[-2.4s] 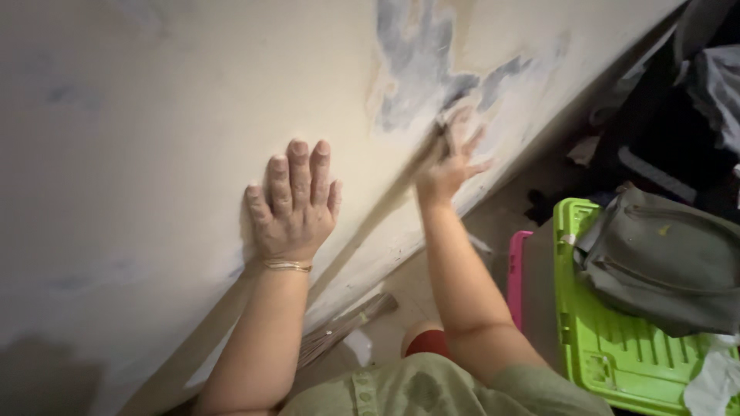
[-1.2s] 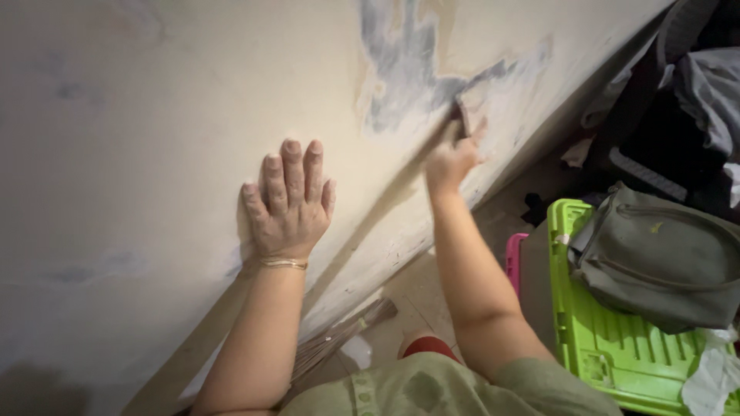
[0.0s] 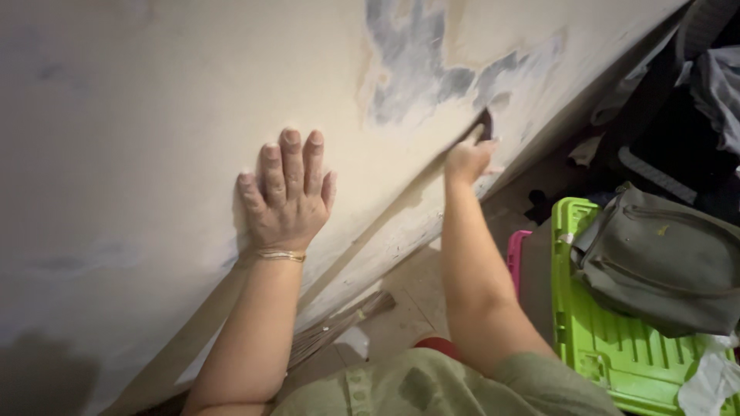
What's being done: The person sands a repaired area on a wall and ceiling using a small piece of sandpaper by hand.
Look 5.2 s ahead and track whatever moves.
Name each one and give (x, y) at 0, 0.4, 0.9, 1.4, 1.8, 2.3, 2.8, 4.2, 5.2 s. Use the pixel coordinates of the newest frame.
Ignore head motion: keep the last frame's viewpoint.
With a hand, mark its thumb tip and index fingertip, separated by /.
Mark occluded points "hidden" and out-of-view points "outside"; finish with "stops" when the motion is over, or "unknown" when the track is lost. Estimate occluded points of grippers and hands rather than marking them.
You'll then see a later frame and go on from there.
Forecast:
small piece of sandpaper: (484, 125) (482, 121) (487, 120) (489, 129) (469, 112) (468, 110) (486, 116) (447, 104) (469, 113)
left hand: (324, 181)/(312, 144) (327, 177)/(314, 143) (327, 178)/(314, 143) (328, 179)/(311, 143) (323, 183)/(316, 146) (352, 170)/(346, 133) (355, 184)/(347, 154) (369, 183)/(370, 146) (369, 183)/(370, 148)
right hand: (474, 123)/(485, 120) (474, 123)/(490, 118) (478, 120)/(487, 110) (481, 127)/(484, 117) (460, 128)/(464, 109) (461, 131)/(461, 109) (477, 127)/(484, 109) (446, 132)/(448, 102) (466, 125)/(468, 104)

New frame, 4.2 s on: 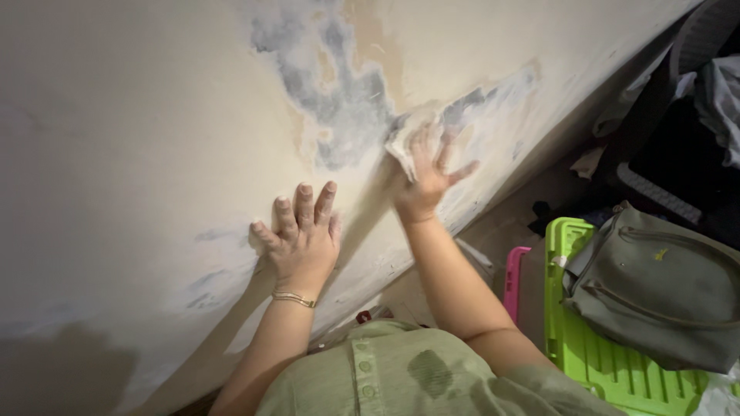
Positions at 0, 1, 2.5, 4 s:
small piece of sandpaper: (417, 139) (442, 145) (472, 146) (477, 179)
left hand: (339, 218)/(333, 187) (340, 218)/(334, 189) (342, 221)/(335, 192) (361, 226)/(360, 199)
right hand: (417, 166)/(417, 138) (439, 158)/(441, 137) (457, 155)/(465, 139) (500, 178)/(492, 177)

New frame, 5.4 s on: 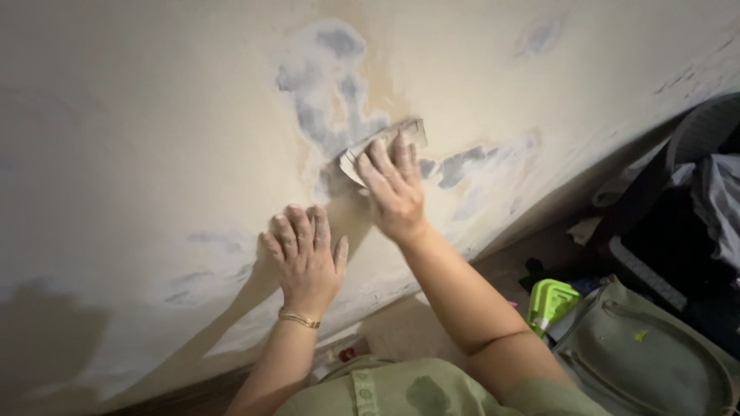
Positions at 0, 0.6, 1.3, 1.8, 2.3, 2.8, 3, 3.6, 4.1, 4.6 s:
small piece of sandpaper: (383, 148) (544, 38) (531, 12) outside outside outside outside outside outside outside
left hand: (344, 240)/(317, 207) (344, 246)/(320, 208) (345, 247)/(320, 208) (344, 244)/(319, 206) (345, 245)/(324, 206) (283, 243)/(245, 205) (282, 248)/(241, 208) (263, 263)/(239, 221) (258, 264)/(235, 219) (268, 264)/(243, 219)
right hand: (385, 174)/(383, 151) (522, 69)/(516, 46) (484, 57)/(479, 38) outside outside outside outside outside outside outside

